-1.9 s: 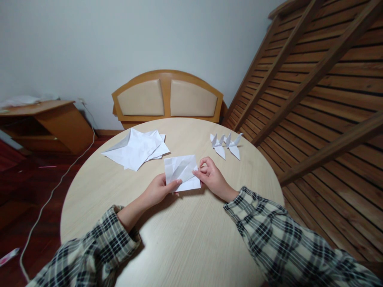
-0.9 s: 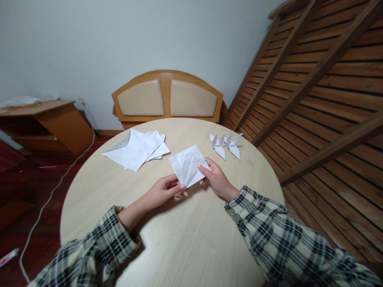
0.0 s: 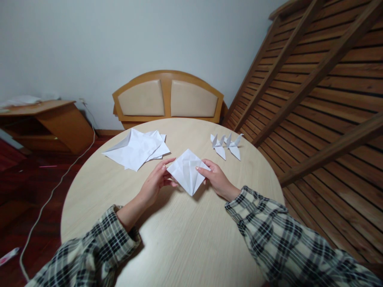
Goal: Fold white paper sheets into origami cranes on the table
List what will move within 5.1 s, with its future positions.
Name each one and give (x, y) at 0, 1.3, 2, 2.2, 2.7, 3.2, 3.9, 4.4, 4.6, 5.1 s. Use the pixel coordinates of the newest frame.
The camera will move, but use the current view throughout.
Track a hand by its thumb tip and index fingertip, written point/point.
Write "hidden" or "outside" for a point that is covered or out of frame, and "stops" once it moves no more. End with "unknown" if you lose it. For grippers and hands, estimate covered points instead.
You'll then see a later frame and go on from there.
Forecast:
white paper sheet with origami creases: (189, 171) (190, 178) (188, 181) (186, 182) (183, 184) (183, 184) (184, 180) (185, 176) stops
left hand: (167, 165)/(175, 160) (182, 186)/(183, 182) (183, 183)/(180, 184) (182, 181)/(178, 181) (180, 179)/(176, 174) (175, 177)/(179, 180) (178, 176)/(169, 156) (183, 181)/(182, 190) (183, 180)/(181, 195) (183, 178)/(180, 193)
right hand: (195, 168)/(196, 168) (194, 171)/(195, 170) (192, 175)/(194, 174) (191, 176)/(195, 176) (188, 182)/(191, 181) (188, 182)/(191, 182) (189, 177)/(190, 176) (191, 173)/(192, 174) (191, 174)/(192, 173) (188, 176)/(189, 182)

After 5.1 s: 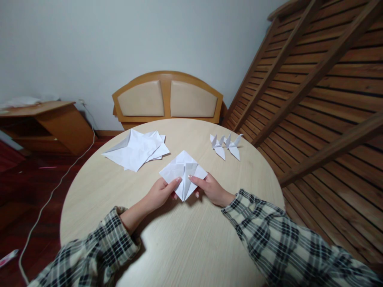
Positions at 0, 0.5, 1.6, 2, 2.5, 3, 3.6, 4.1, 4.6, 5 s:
white paper sheet with origami creases: (184, 175) (184, 174) (185, 169) (183, 167) (183, 166) (183, 167) (187, 174) (185, 179) stops
left hand: (182, 178)/(180, 194) (185, 181)/(181, 194) (189, 185)/(184, 198) (189, 185)/(185, 198) (190, 187)/(188, 198) (190, 191)/(189, 200) (192, 203)/(185, 206) (182, 178)/(183, 180) (180, 179)/(179, 184) (179, 176)/(178, 180)
right hand: (188, 176)/(189, 182) (186, 178)/(188, 186) (185, 178)/(187, 190) (184, 179)/(187, 194) (183, 180)/(186, 194) (182, 182)/(187, 194) (189, 174)/(191, 179) (186, 178)/(189, 183) (188, 176)/(187, 177) (189, 173)/(187, 174)

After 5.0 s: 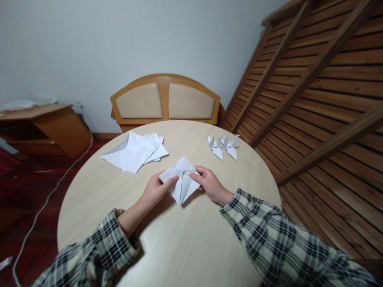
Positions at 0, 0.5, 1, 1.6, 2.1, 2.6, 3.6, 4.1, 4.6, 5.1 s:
white paper sheet with origami creases: (182, 179) (180, 188) (180, 187) (182, 180) (183, 185) (183, 189) (185, 186) (179, 179) (180, 174) (181, 176)
left hand: (178, 177)/(176, 181) (178, 179)/(174, 183) (178, 178)/(175, 183) (172, 171)/(170, 179) (175, 175)/(172, 183) (177, 178)/(171, 187) (176, 176)/(173, 185) (170, 170)/(169, 178) (166, 168)/(169, 161) (170, 168)/(171, 172)
right hand: (187, 174)/(185, 175) (184, 181)/(187, 185) (185, 176)/(192, 185) (190, 169)/(192, 179) (188, 174)/(187, 179) (186, 176)/(188, 182) (188, 174)/(186, 167) (194, 167)/(191, 175) (192, 172)/(188, 168) (193, 171)/(187, 167)

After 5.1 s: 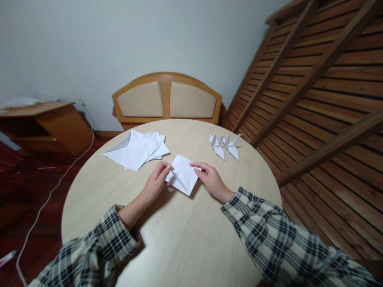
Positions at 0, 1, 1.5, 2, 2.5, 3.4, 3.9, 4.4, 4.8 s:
left hand: (172, 166)/(172, 171) (175, 175)/(175, 166) (173, 180)/(176, 167) (169, 178)/(176, 167) (168, 176)/(174, 166) (172, 172)/(176, 169) (172, 169)/(176, 172) (167, 165)/(176, 172) (170, 167)/(178, 173)
right hand: (194, 169)/(189, 165) (194, 168)/(191, 164) (193, 170)/(188, 165) (190, 174)/(184, 166) (185, 184)/(184, 165) (194, 177)/(186, 168) (192, 169)/(189, 170) (192, 167)/(192, 173) (192, 167)/(193, 174)

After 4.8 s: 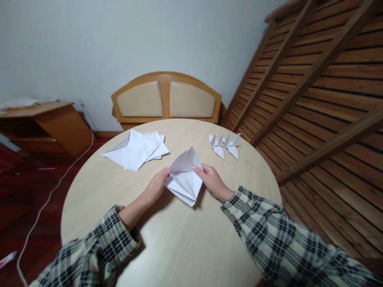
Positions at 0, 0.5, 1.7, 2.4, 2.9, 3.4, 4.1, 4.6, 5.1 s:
left hand: (170, 167)/(178, 173) (175, 176)/(178, 174) (167, 165)/(175, 170) (173, 168)/(179, 170) (178, 173)/(180, 173) (181, 177)/(181, 176) (180, 177)/(180, 178) (178, 172)/(175, 182) (176, 171)/(173, 182)

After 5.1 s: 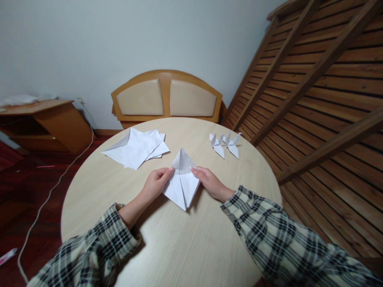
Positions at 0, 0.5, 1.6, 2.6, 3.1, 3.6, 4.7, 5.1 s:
white paper sheet with origami creases: (181, 180) (179, 176) (181, 181) (184, 190) (182, 200) (182, 204) (180, 212) (181, 183)
left hand: (176, 169)/(173, 181) (173, 167)/(173, 176) (176, 170)/(176, 178) (182, 178)/(181, 184) (184, 185)/(178, 194) (186, 188)/(182, 196) (186, 196)/(179, 204) (177, 173)/(177, 178)
right hand: (191, 168)/(189, 176) (191, 168)/(187, 172) (187, 174)/(187, 176) (185, 180)/(184, 179) (184, 185)/(183, 188) (185, 185)/(184, 188) (194, 165)/(199, 178) (197, 162)/(193, 169)

